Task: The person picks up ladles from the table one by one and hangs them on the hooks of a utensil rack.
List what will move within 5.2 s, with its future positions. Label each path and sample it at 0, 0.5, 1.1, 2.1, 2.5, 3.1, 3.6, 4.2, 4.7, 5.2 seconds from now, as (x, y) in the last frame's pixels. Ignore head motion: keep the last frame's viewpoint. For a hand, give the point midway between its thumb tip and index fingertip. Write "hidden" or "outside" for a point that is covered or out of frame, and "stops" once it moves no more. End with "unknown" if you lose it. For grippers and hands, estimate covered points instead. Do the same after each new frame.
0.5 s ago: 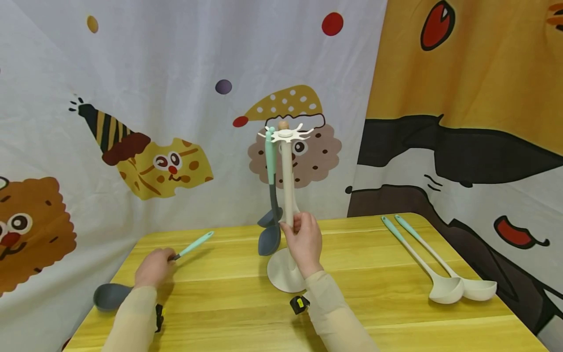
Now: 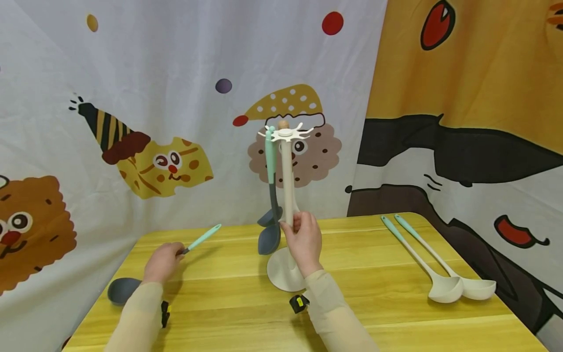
dark gray ladle with mint handle: (169, 263) (179, 257) (188, 251) (206, 236) (214, 228) (222, 219) (230, 213) (237, 211) (248, 207) (258, 207)
left hand: (184, 257) (192, 251) (200, 244) (212, 229) (218, 222) (226, 214) (232, 210) (239, 208) (250, 205) (261, 204)

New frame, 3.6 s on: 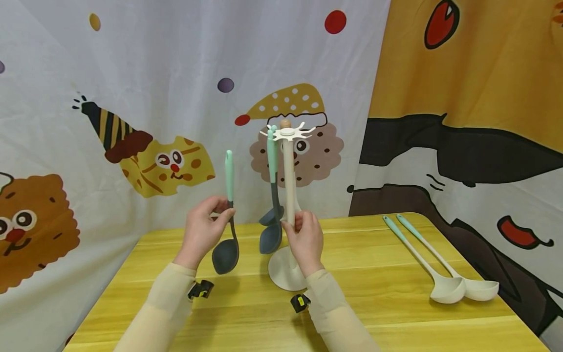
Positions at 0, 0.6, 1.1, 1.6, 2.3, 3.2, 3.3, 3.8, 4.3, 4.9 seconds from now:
dark gray ladle with mint handle: (231, 212) (238, 210) (249, 207) (259, 206) (266, 206) (274, 206) stops
left hand: (233, 209) (241, 207) (252, 205) (262, 203) (269, 201) (278, 201) (279, 201) (280, 201) (280, 201) (270, 182)

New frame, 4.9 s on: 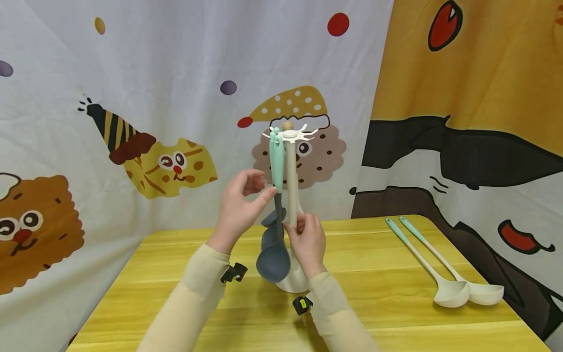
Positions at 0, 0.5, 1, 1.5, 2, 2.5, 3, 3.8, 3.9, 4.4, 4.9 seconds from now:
left hand: (272, 183) (264, 158) (264, 140) (270, 134) (274, 135) stops

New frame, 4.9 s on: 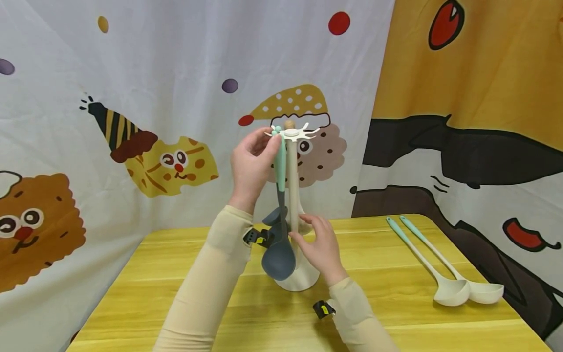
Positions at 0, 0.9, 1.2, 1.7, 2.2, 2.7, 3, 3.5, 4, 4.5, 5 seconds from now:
right hand: (297, 225) (307, 228) (317, 227) (331, 229) (346, 227) (359, 227) unknown

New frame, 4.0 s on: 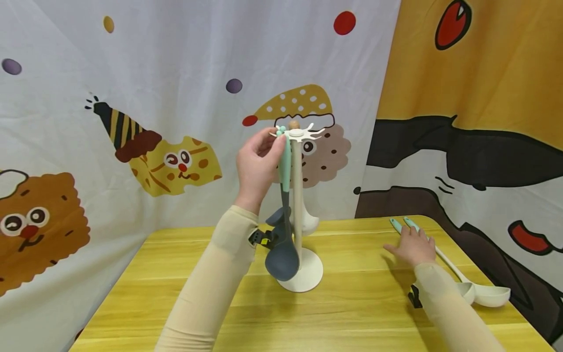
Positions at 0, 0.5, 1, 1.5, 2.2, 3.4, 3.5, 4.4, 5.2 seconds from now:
white ladle with mint handle: (428, 262) (428, 262) (428, 261) (428, 261) (428, 260) (411, 252) (409, 251) (392, 240) (378, 222)
right hand: (396, 238) (412, 249) (424, 252) (425, 255) (425, 256) (408, 249) (406, 248) (387, 235) (376, 219)

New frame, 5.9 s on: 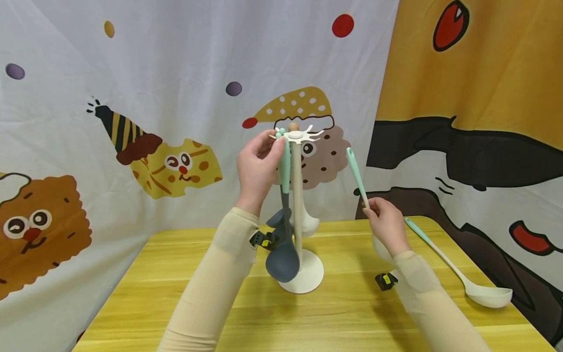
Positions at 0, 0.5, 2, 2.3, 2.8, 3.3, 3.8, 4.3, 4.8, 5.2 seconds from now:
white ladle with mint handle: (368, 207) (364, 198) (344, 185) (340, 185) (336, 187) (328, 191) (325, 192) (322, 193) stops
right hand: (368, 208) (363, 200) (342, 192) (339, 193) (334, 195) (327, 198) (323, 200) (320, 201) (316, 203) (317, 206)

